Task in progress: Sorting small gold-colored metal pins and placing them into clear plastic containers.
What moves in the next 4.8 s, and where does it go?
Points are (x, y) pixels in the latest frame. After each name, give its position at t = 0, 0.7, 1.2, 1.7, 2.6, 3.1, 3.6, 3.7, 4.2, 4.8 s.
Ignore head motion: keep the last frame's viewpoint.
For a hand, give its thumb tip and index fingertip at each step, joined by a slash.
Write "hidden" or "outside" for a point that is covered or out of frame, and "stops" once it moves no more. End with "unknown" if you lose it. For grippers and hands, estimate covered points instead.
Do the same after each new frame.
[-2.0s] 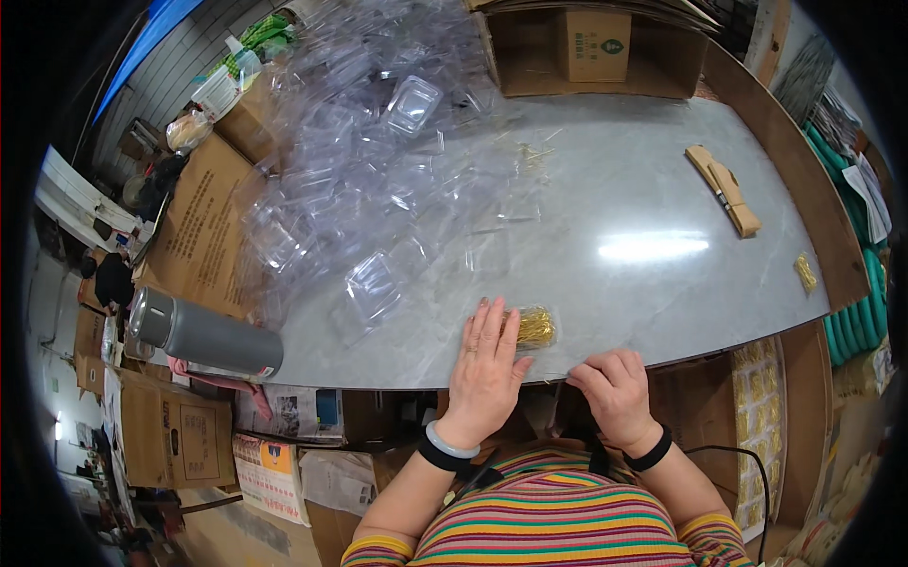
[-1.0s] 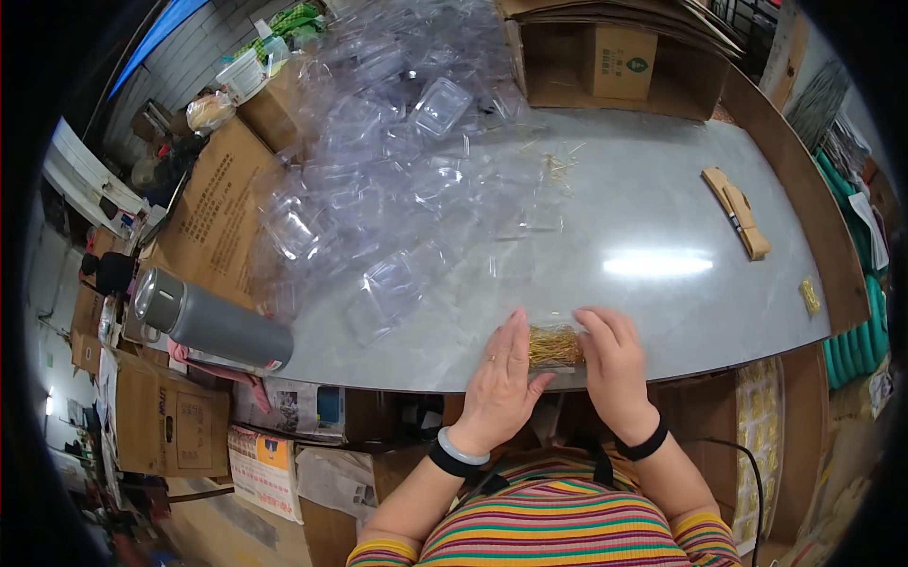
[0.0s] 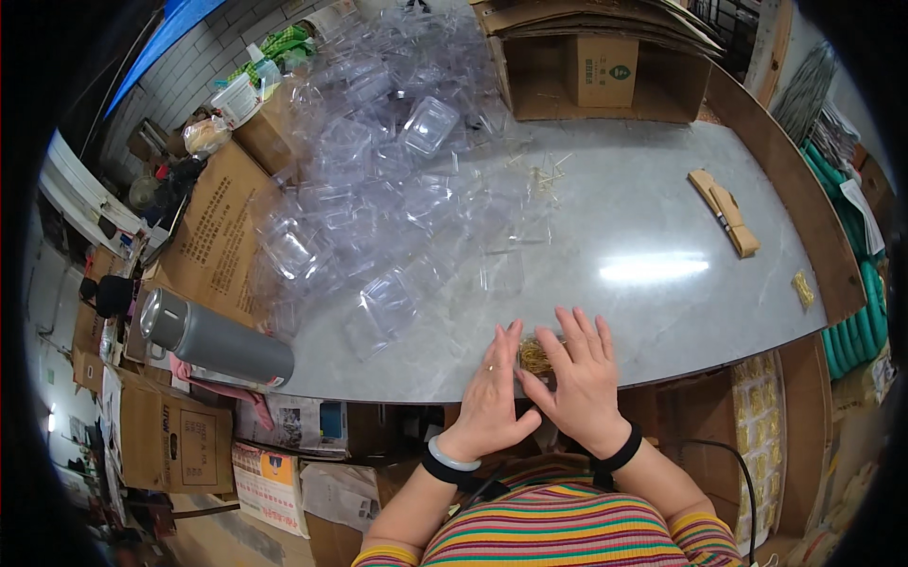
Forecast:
clear plastic container full of gold pins: (538, 356) (542, 358) (575, 349) (774, 307) (795, 289) stops
small bunch of gold pins: (545, 177) (545, 177) (545, 177) (545, 177) (545, 177) (545, 177) (549, 176) (584, 189) (595, 238) (604, 280)
empty clear plastic container: hidden hidden hidden hidden hidden hidden (530, 193) (554, 195) (555, 208) (556, 231)
left hand: (536, 404)/(500, 322) (541, 405)/(527, 334) (524, 395)/(498, 324) (498, 375)/(482, 322) (509, 374)/(488, 329) (527, 380)/(502, 336) (529, 385)/(506, 341) (531, 383)/(514, 341) (575, 386)/(579, 339) (569, 367)/(564, 328)
right hand: (532, 368)/(547, 333) (539, 383)/(548, 333) (579, 374)/(584, 332) (756, 320)/(774, 301) (734, 264)/(747, 231) (616, 188)/(609, 164) (529, 184)/(518, 166) (560, 189)/(550, 171) (526, 226)/(522, 196) (597, 264)/(581, 242)

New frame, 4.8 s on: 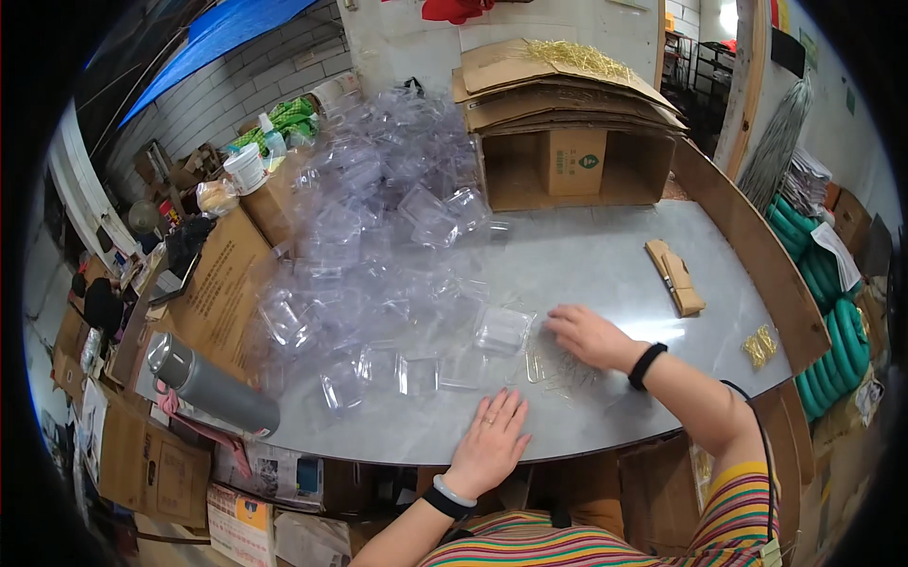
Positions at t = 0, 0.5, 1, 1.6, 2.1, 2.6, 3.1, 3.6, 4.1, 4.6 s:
small bunch of gold pins: (556, 363) (547, 368) (553, 365) (554, 380) (563, 382) (566, 389) (559, 405) (558, 413) (545, 417) (532, 421)
left hand: (527, 437)/(523, 403) (528, 438)/(523, 403) (533, 435)/(514, 391) (540, 444)/(512, 392) (539, 445)/(513, 395) (563, 439)/(533, 378) (552, 430)/(549, 384) (545, 428)/(549, 396) (533, 428)/(540, 392) (515, 445)/(515, 401)
right hand: (557, 347)/(543, 327) (567, 364)/(555, 330) (544, 378)/(546, 338) (556, 381)/(550, 349) (582, 350)/(574, 340) (600, 396)/(581, 369) (574, 377)/(565, 368) (572, 421)/(567, 402) (545, 435)/(547, 397) (547, 439)/(546, 410)

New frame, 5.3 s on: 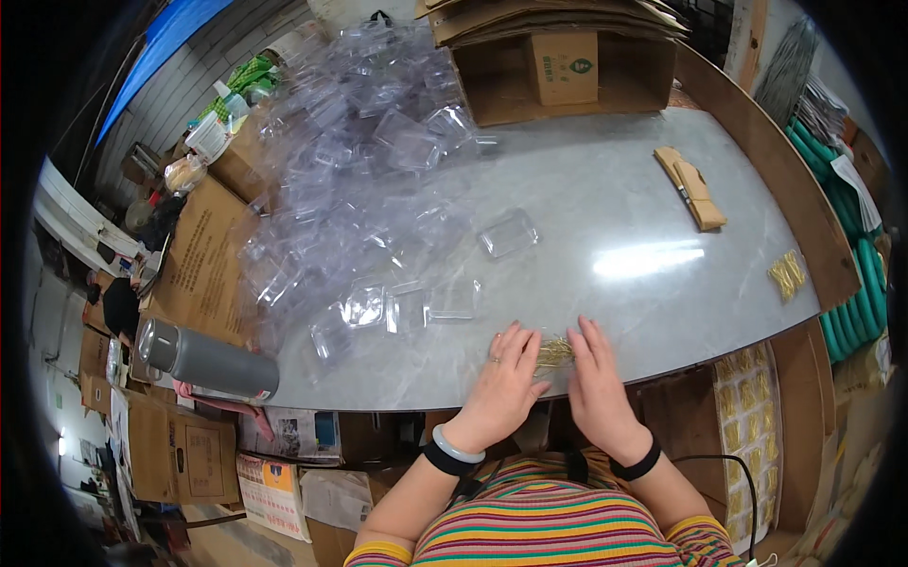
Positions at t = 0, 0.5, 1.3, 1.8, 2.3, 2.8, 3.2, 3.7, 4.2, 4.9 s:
small bunch of gold pins: (553, 352) (541, 358) (537, 361) (519, 360) (538, 365) (524, 368) (513, 371) (526, 358) (525, 359) (518, 441)
clear plastic clamshell container: (454, 299) (454, 299) (454, 299) (454, 299) (454, 299) (454, 299) (454, 299) (456, 298) (490, 391) (518, 441)
left hand: (538, 377)/(539, 335) (527, 374)/(533, 340) (526, 374)/(529, 353) (507, 374)/(501, 341) (519, 386)/(518, 342) (521, 386)/(523, 350) (498, 388)/(487, 380) (449, 319)/(459, 273) (469, 387)/(495, 374) (502, 404)/(542, 423)
right hand: (579, 376)/(573, 333) (551, 383)/(541, 331) (546, 382)/(546, 338) (548, 375)/(535, 347) (563, 375)/(555, 338) (542, 381)/(531, 350) (542, 382)/(529, 359) (556, 364)/(544, 347) (556, 366)/(542, 350) (539, 446)/(521, 432)

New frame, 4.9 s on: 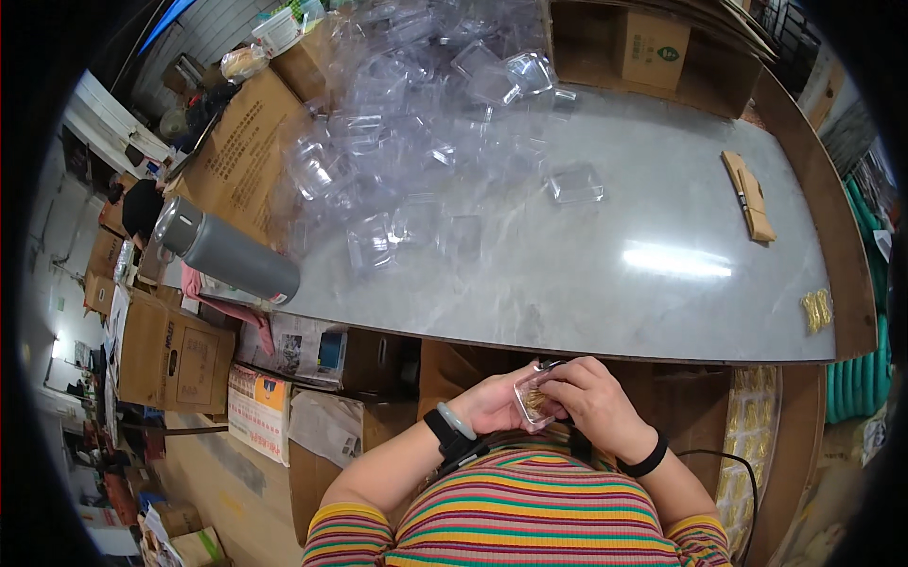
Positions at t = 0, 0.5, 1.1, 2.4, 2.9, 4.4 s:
small bunch of gold pins: (535, 398) (521, 346) (490, 291) (487, 276) (490, 268) (490, 268)
clear plastic clamshell container: (535, 398) (526, 340) (494, 288) (489, 278) (492, 268) (492, 268)
left hand: (528, 356)/(563, 385) (512, 312)/(530, 318) (504, 305)/(465, 248) (485, 303)/(461, 256) (479, 325)/(459, 287) (479, 313)/(457, 273)
right hand: (559, 406)/(546, 387) (545, 357)/(545, 322) (703, 200)/(696, 174) (762, 173)/(778, 158) outside outside

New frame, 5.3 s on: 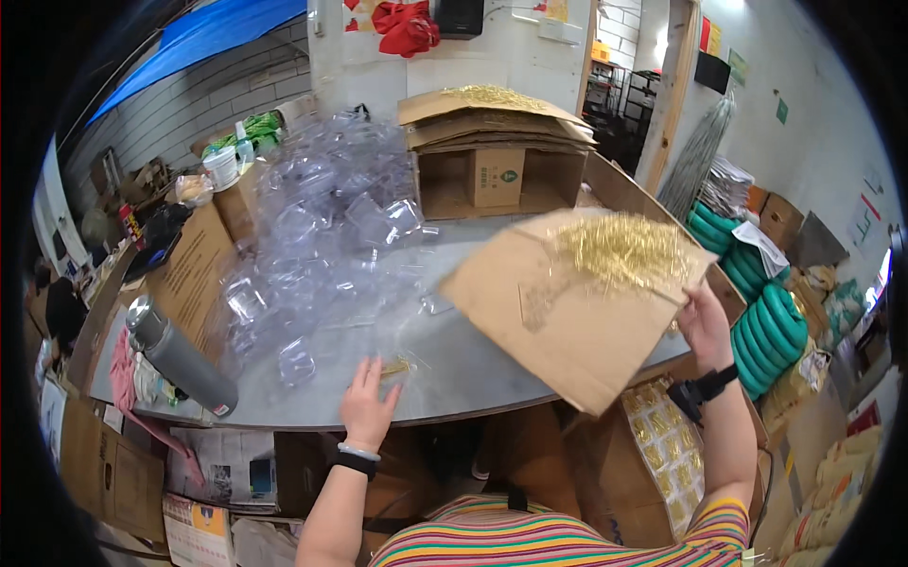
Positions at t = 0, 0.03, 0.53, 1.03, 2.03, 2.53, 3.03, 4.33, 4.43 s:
flat cardboard sheet: (582, 298) (586, 305) (559, 312) (580, 282) (534, 242) (565, 257) (595, 242) (600, 249) (612, 251)
large heap of gold pins: (621, 251) (623, 258) (564, 279) (519, 271) (522, 273) (523, 274) (520, 266) stops
left hand: (397, 388)/(376, 360) (397, 388)/(377, 360) (396, 390)/(380, 362) (396, 395)/(390, 374) (393, 389)/(399, 370) (390, 396)/(391, 373) (560, 272)/(559, 254) (451, 210)/(450, 212) (468, 221)/(466, 223)
right hand: (685, 288)/(683, 257) (684, 294)/(681, 263) (647, 298)/(642, 280) (664, 228)/(657, 218) (585, 147)/(586, 150) (603, 157)/(602, 161) (626, 164)/(614, 153) (633, 156)/(625, 126) (637, 163)/(628, 127)

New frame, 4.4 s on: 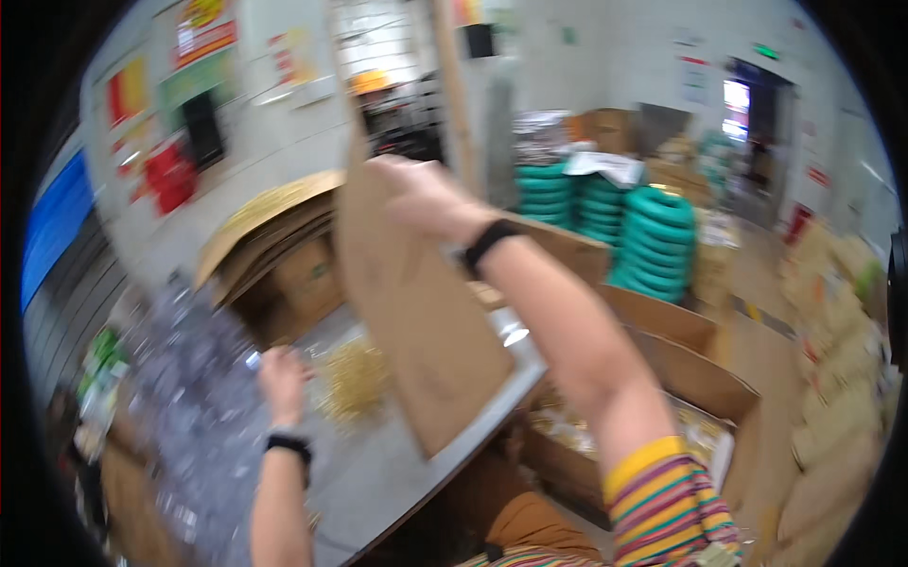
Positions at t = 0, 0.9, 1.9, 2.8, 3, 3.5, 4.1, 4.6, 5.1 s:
flat cardboard sheet: (418, 312) (425, 293) (690, 268) hidden hidden hidden hidden hidden hidden
large heap of gold pins: (352, 378) (356, 365) (345, 380) (345, 380) (347, 385) (337, 315) (335, 294) (364, 365) (316, 304)
left hand: (291, 349)/(292, 350) (342, 377)/(345, 361) (346, 466)/(335, 425) (323, 521)/(301, 497) (332, 548)/(307, 526) (284, 531)/(265, 505) (327, 360)/(312, 352) (328, 369)/(325, 364) (283, 340)/(277, 326)
right hand: (398, 201)/(374, 167) (440, 209)/(402, 161) (771, 289)/(765, 284) (429, 390)/(389, 355) (380, 387)/(330, 357) (334, 298)/(331, 285) (336, 267)/(335, 264) (397, 328)/(397, 309) (328, 299)/(294, 257)

